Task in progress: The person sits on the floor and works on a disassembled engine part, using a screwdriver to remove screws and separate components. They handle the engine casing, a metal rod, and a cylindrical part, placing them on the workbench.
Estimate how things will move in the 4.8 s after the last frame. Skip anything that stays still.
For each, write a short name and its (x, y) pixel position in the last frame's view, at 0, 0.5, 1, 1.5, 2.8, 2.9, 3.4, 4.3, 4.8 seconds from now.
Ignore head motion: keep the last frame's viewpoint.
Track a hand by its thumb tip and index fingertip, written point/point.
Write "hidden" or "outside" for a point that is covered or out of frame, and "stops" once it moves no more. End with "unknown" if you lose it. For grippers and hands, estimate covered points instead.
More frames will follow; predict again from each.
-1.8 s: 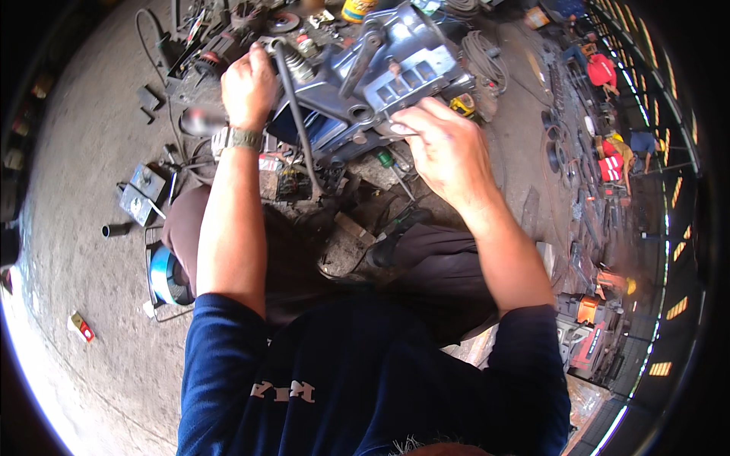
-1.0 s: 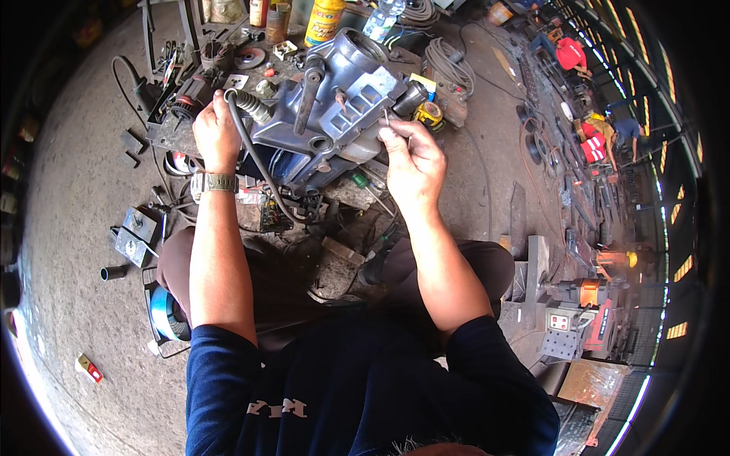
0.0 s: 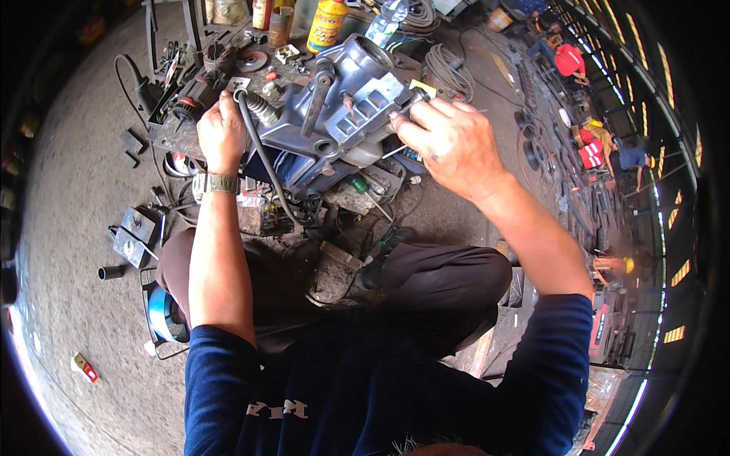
silver hex keys: (397, 146) (344, 197) (325, 183) (323, 180) (324, 199) (324, 199) (309, 192) (310, 192) (331, 206)
right hand: (412, 133)/(405, 125) (343, 200)/(345, 199) (320, 193)/(325, 191) (317, 186)/(322, 187) (321, 205)/(325, 203) (319, 206)/(324, 205) (305, 200)/(308, 202) (322, 195)/(316, 192) (337, 210)/(335, 201)

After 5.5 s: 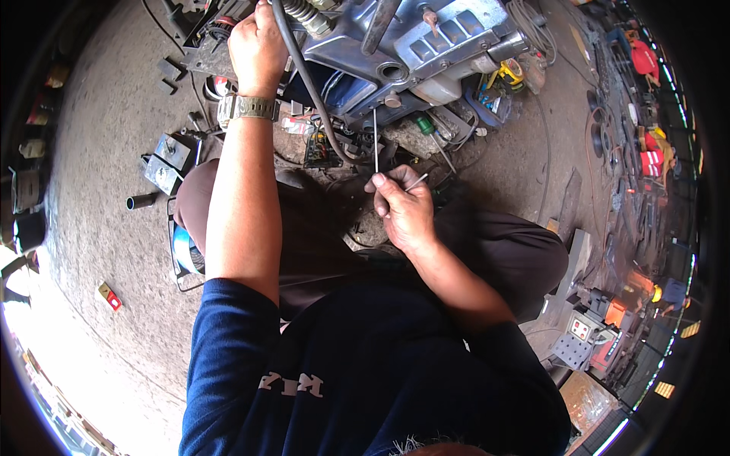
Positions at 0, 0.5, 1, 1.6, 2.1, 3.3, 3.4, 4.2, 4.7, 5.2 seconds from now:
blue-grey metal machine casing with cord: (386, 46) (388, 45) (381, 49) (384, 50) (384, 50) (392, 46) stops
silver hex keys: (378, 160) (371, 145) (366, 159) (364, 160) (358, 158) (382, 151) (382, 151) (389, 150) (387, 149) (381, 153)
left hand: (259, 23)/(261, 24) (262, 22)/(262, 27) (257, 26)/(261, 26) (267, 24)/(267, 33) (262, 23)/(266, 25) (264, 24)/(264, 28) (264, 25)/(264, 28) (271, 16)/(268, 21) (274, 22)/(265, 7) (269, 17)/(268, 20)
right hand: (378, 176)/(381, 174) (368, 146)/(357, 147) (363, 162)/(351, 167) (361, 162)/(351, 166) (350, 160)/(355, 161) (383, 135)/(366, 138) (385, 133)/(367, 136) (384, 128)/(380, 133) (395, 139)/(374, 120) (384, 176)/(372, 121)

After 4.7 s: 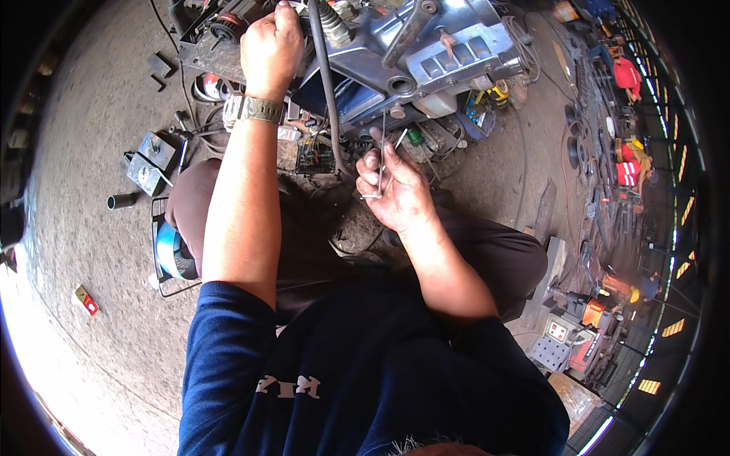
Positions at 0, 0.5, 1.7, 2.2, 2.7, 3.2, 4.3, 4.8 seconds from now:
blue-grey metal machine casing with cord: (400, 58) (396, 60) (397, 56) (392, 56) (360, 52) (355, 51) (357, 48) (324, 56)
drill motor with cylindrical chuck: (439, 104) (439, 104) (439, 104) (439, 104) (439, 104) (439, 104) (431, 88) (414, 82)
silver hex keys: (383, 157) (380, 161) (383, 151) (388, 154) (472, 144) hidden hidden hidden
left hand: (281, 25)/(275, 8) (277, 19)/(276, 22) (290, 6)/(291, 24) (289, 12)/(284, 24) (257, 30)/(258, 28) (267, 25)/(268, 20) (262, 17)/(267, 19) (232, 48)/(250, 62)
right hand: (392, 149)/(372, 130) (384, 183)/(370, 130) (374, 152)/(370, 163) (385, 143)/(373, 156) (467, 136)/(457, 138) (463, 63)/(459, 71) (460, 50)/(452, 46) (431, 26)/(433, 25)

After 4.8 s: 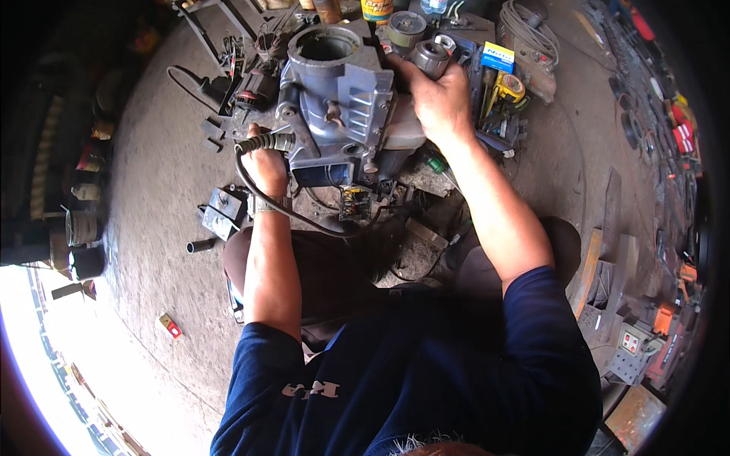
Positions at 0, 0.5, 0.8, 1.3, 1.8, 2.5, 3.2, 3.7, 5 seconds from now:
blue-grey metal machine casing with cord: (331, 112) (339, 109) (345, 112) (322, 121) (311, 131) (222, 109) (147, 93) (167, 155) (279, 259)
drill motor with cylindrical chuck: (408, 117) (414, 115) (419, 111) (399, 112) (386, 112) (369, 123) (378, 111) (393, 109) (584, 142)
left hand: (250, 127)/(271, 133) (250, 121)/(265, 129) (260, 118)/(279, 132) (341, 148)/(305, 51) (340, 146)/(289, 86) (106, 54)/(113, 21) unknown
right hand: (391, 63)/(397, 58) (401, 65)/(402, 55) (399, 58)/(402, 48) (369, 74)/(377, 56) (351, 81)/(370, 53) (349, 77)/(352, 64) (360, 66)/(371, 62) (384, 69)/(387, 58) unknown

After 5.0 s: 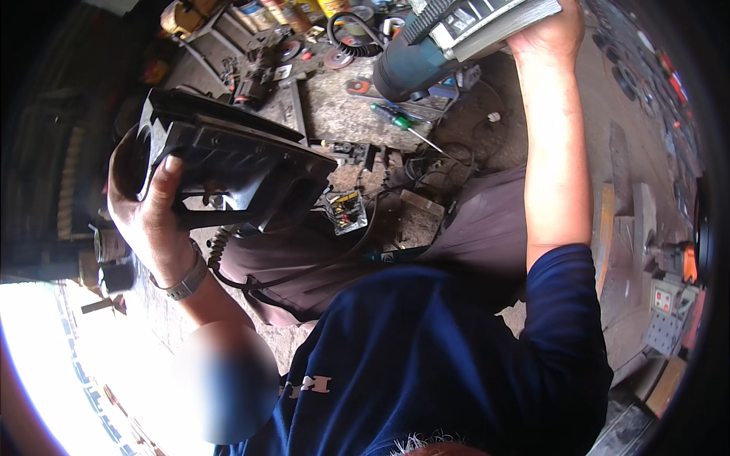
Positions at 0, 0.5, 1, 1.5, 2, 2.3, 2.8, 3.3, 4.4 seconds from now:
blue-grey metal machine casing with cord: (228, 165) (258, 170) (288, 164) (275, 164) (290, 157) (249, 168) (256, 155) (251, 154) (257, 94)
drill motor with cylindrical chuck: (462, 34) (650, 133) (648, 156) (569, 230) (529, 244) (509, 250) (524, 256) (509, 245) hidden
left hand: (170, 153)/(144, 126) (182, 156)/(144, 109) (207, 143)/(172, 98) (203, 138)/(174, 102) (213, 142)/(183, 102) (157, 150)/(141, 126) (172, 110)/(149, 97) (168, 117)/(145, 103) (163, 74)/(151, 45)

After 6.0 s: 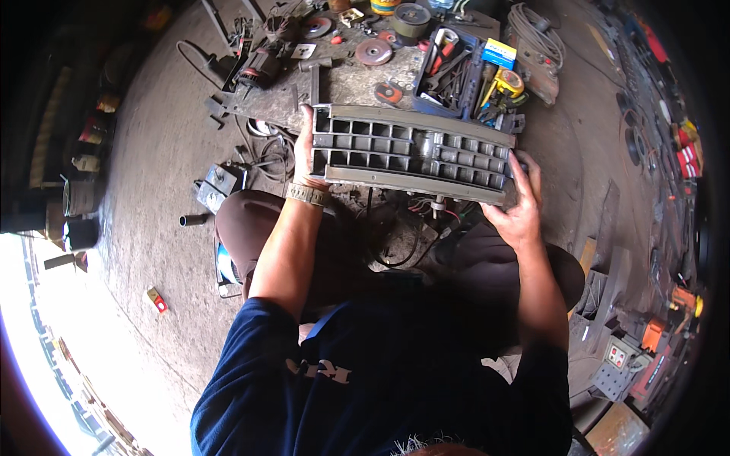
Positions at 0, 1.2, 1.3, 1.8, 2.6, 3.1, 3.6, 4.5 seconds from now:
blue-grey metal machine casing with cord: (411, 156) (397, 150) (397, 148) (403, 135) (408, 136) (412, 143) (413, 147) (402, 140)
left hand: (300, 107)/(339, 112) (292, 115)/(320, 111) (293, 114)/(321, 109) (306, 101)/(332, 98) (308, 98)/(339, 96) (310, 97)/(343, 94) (317, 105)/(345, 101) (301, 117)/(330, 106)
right hand: (485, 200)/(507, 152) (474, 194)/(490, 143) (474, 192)/(490, 143) (479, 183)/(492, 138) (484, 168)/(507, 125) (485, 157)/(505, 122) (483, 151)/(502, 126) (495, 145)/(502, 125)

